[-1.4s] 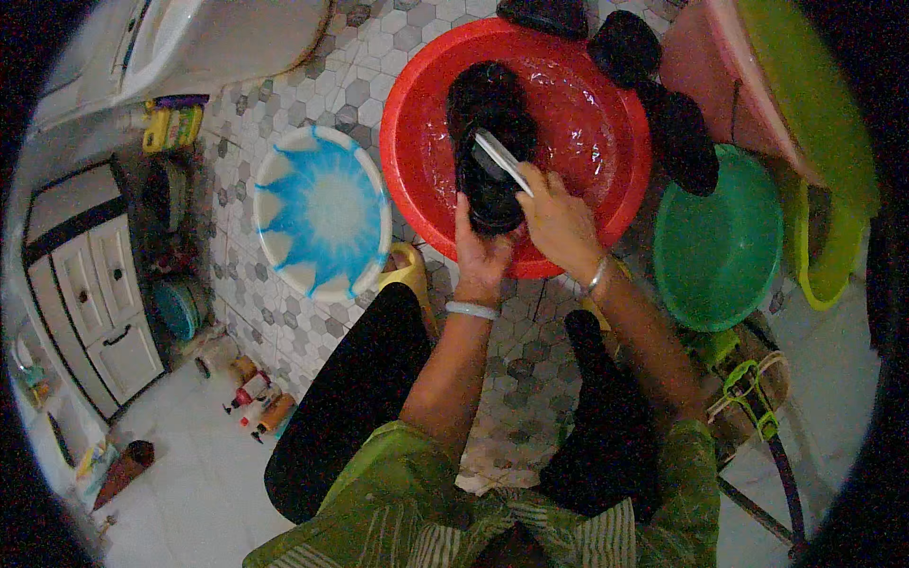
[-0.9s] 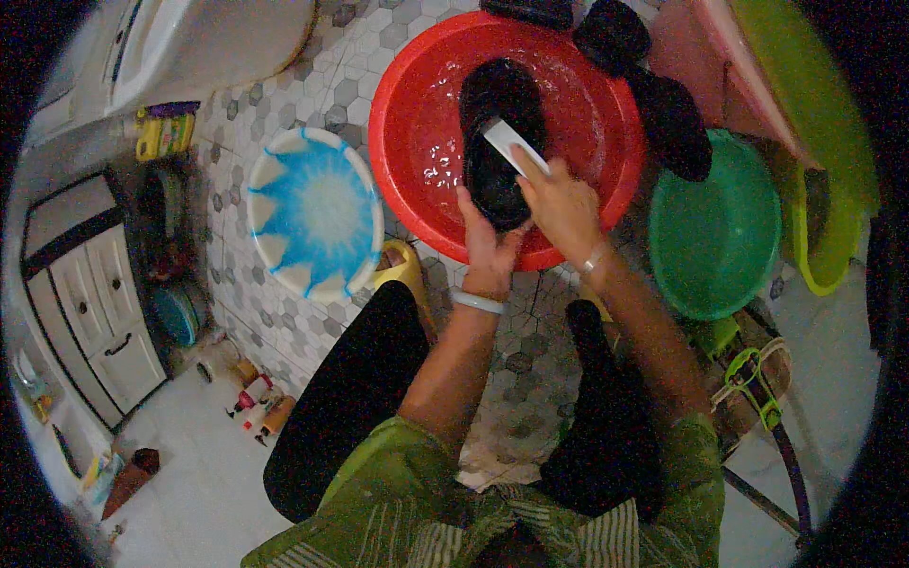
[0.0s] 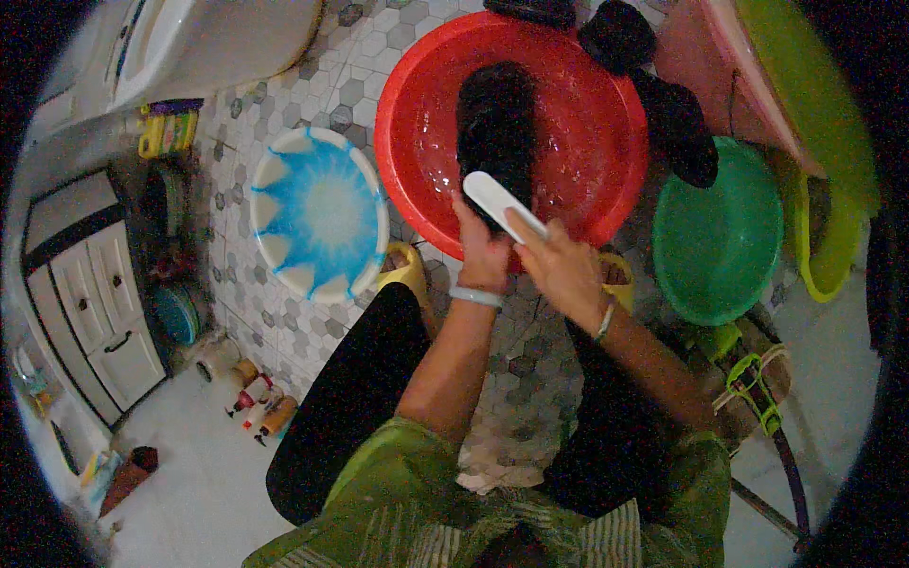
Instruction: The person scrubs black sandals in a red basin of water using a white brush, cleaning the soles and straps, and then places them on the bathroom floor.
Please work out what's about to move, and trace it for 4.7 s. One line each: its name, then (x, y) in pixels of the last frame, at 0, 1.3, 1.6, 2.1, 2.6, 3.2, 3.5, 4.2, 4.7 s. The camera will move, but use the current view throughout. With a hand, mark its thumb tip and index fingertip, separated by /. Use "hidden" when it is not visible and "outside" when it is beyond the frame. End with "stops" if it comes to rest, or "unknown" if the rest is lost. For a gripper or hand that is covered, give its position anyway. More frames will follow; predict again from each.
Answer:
white scrub brush: (504, 207) (512, 186) (513, 152) (518, 211) (523, 142) (537, 187) (567, 157) (497, 185) (516, 143)
left hand: (467, 197)/(485, 176) (505, 204)/(501, 188) (479, 197)/(510, 179) (509, 217)/(488, 190) (498, 200)/(499, 178) (446, 182)/(479, 169) (450, 180)/(479, 165) (452, 192)/(489, 181) (467, 197)/(503, 181)
right hand: (524, 240)/(520, 204) (526, 226)/(521, 189) (520, 186)/(520, 152) (544, 253)/(530, 220) (529, 182)/(524, 146) (561, 232)/(557, 193) (576, 181)/(576, 156) (516, 223)/(510, 191) (519, 176)/(520, 143)

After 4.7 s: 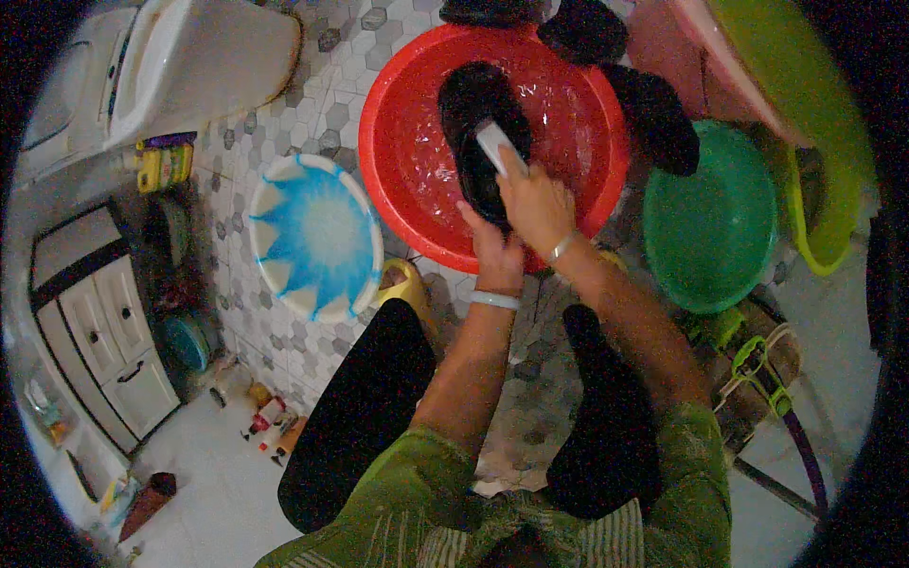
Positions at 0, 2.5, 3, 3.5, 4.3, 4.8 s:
black clog sandal with heel strap: (484, 139) (477, 136) (487, 124) (450, 132) (499, 125) (480, 159)
white scrub brush: (501, 151) (550, 167) (533, 133) (528, 143) stops
left hand: (459, 208)/(493, 189) (437, 188)/(464, 174) (463, 188)/(439, 173) (482, 184)/(453, 176) (504, 202)/(479, 175) (443, 220)/(438, 174)
right hand: (507, 183)/(505, 150) (576, 208)/(570, 168) (527, 171)/(529, 134) (496, 171)/(512, 152) (556, 138)/(563, 128) (527, 98)/(542, 86)

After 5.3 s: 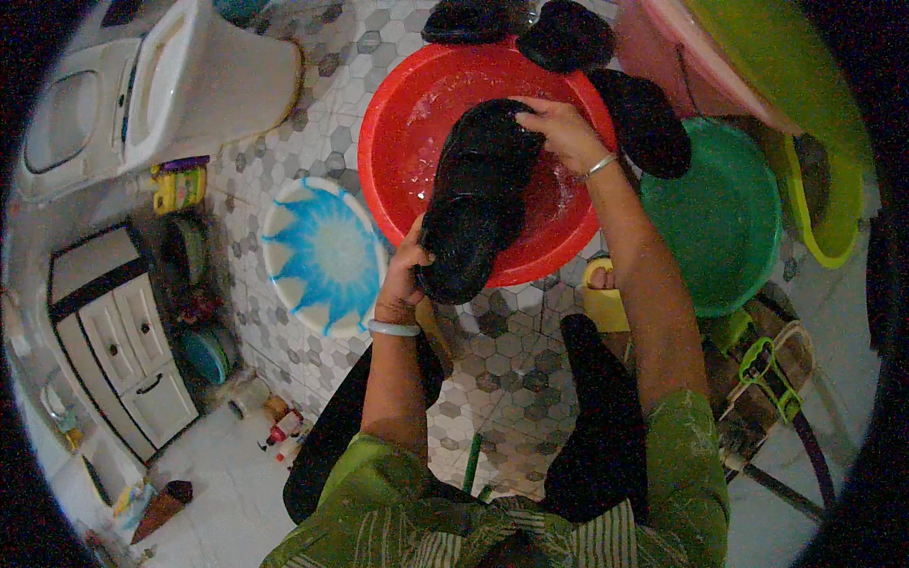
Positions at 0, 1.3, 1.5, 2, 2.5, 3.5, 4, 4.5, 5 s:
black clog sandal with heel strap: (480, 199) (496, 185) (480, 180) (452, 183) (472, 181) outside (561, 13) (548, 15) (548, 15)
left hand: (429, 256)/(442, 207) (431, 233)/(449, 180) (401, 216)/(397, 160) (408, 204)/(444, 179) (477, 224)/(474, 189) (533, 137)/(524, 115) (534, 197)/(538, 182) (489, 215)/(470, 178) (387, 306)/(378, 243)
right hand: (507, 118)/(505, 109) (568, 137)/(552, 131) (561, 165)/(549, 143) (511, 256)/(501, 218) (534, 288)/(536, 258) (575, 58)/(575, 44) (577, 59)/(571, 35) (585, 210)/(594, 178) (666, 376)/(699, 361)

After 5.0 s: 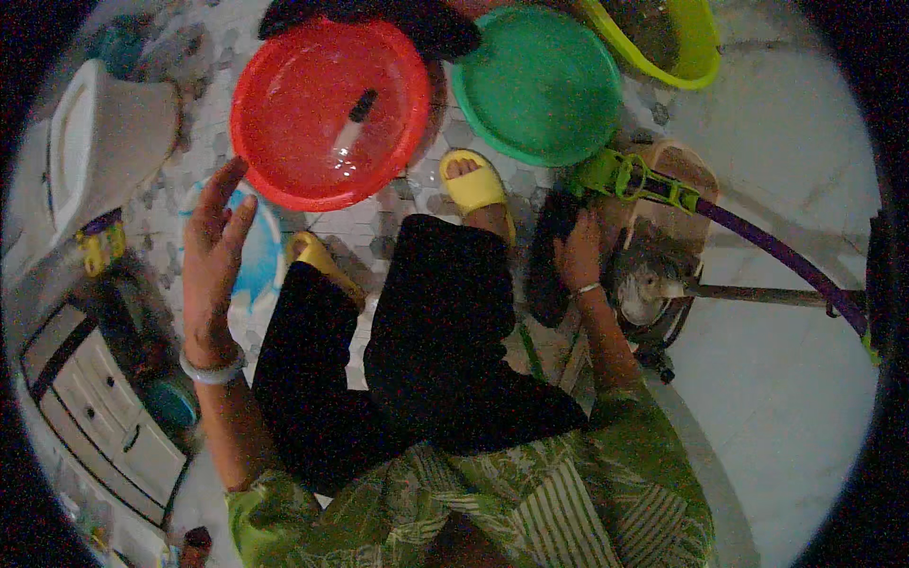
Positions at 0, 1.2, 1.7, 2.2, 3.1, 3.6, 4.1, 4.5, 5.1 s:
black slide sandal: (551, 256) (283, 109) (314, 86) (328, 92) (320, 116) (316, 127) (311, 122) (308, 138) (339, 149)
black slide sandal: (551, 256) (283, 109) (319, 86) (332, 92) (325, 114) (325, 115) (323, 112) (317, 128) (324, 91)
left hand: (248, 197)/(237, 163) (266, 160)/(217, 140) (352, 138)/(293, 112) (362, 143)/(311, 109) (332, 138)/(314, 117) (295, 130)/(332, 126) (292, 131)/(329, 125) (297, 155)/(328, 147) (338, 173)/(319, 156)
right hand: (563, 231)/(586, 203) (254, 68)/outside (310, 56)/(337, 33) (341, 61)/(360, 62) (399, 107)/(390, 86) (311, 124)/(339, 100) (313, 130)/(330, 98) (329, 110)/(335, 110) (330, 57)/(321, 72)

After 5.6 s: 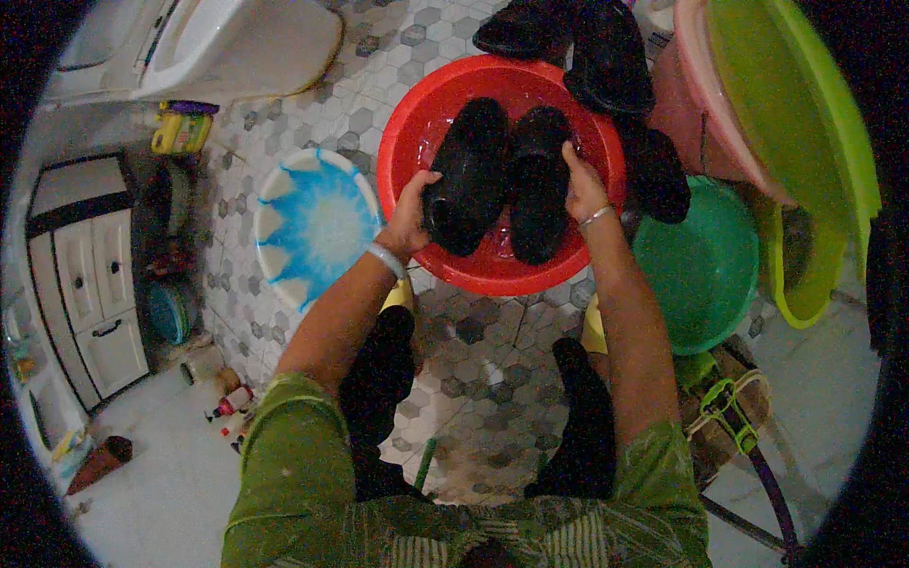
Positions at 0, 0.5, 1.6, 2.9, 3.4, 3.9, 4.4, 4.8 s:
white scrub brush: (530, 191) (530, 191) (530, 191) (530, 191) (530, 191) (530, 191) (551, 158) (565, 168)
black slide sandal: (467, 176) (465, 169) (462, 157) (469, 183) (460, 184) (450, 186) (461, 169) (500, 179)
black slide sandal: (540, 185) (522, 180) (523, 190) hidden (452, 174) stops
left hand: (433, 177)/(457, 178) (481, 188)/(441, 152) (491, 190)/(486, 154) (455, 201)/(464, 187) unknown
right hand: (561, 144)/(547, 151) (531, 181)/(564, 167) (531, 184)/(563, 177) (528, 190)/(553, 162) (532, 192)/(537, 155) (529, 193)/(528, 180) (527, 187)/(546, 176) (550, 190)/(561, 167)

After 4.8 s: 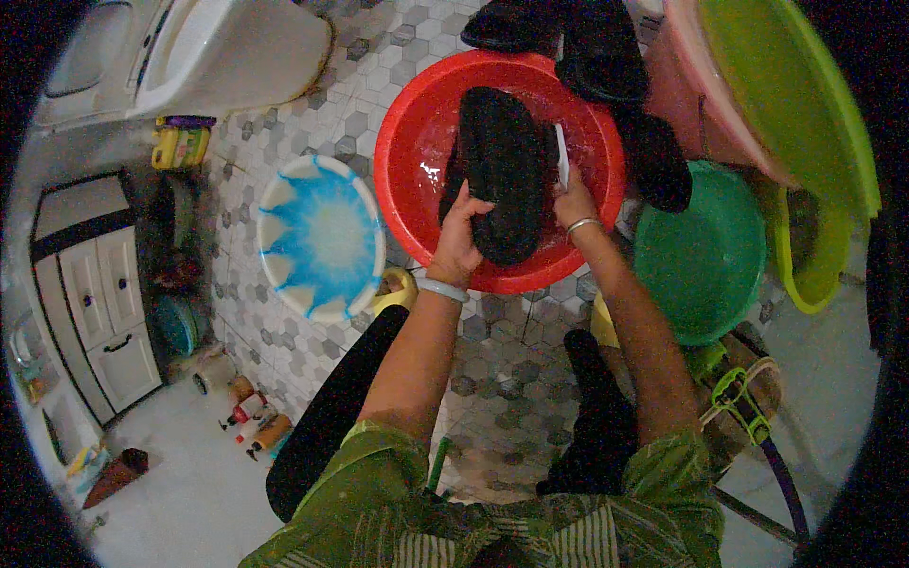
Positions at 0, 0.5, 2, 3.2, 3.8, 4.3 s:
white scrub brush: (561, 159) (558, 195) (529, 163) (515, 192) (523, 140) (528, 150)
black slide sandal: (501, 173) (516, 153) (478, 160) (477, 163) (488, 178) (484, 190)
left hand: (493, 207)/(491, 170) (517, 219)/(494, 168) (457, 155)/(475, 147) (455, 158)/(480, 141) (438, 166)/(480, 140) (466, 161)/(497, 149)
right hand: (554, 182)/(565, 157) (574, 244)/(576, 209) (535, 195)/(536, 168) (526, 219)/(523, 186) (525, 182)/(524, 151) (529, 196)/(528, 164)

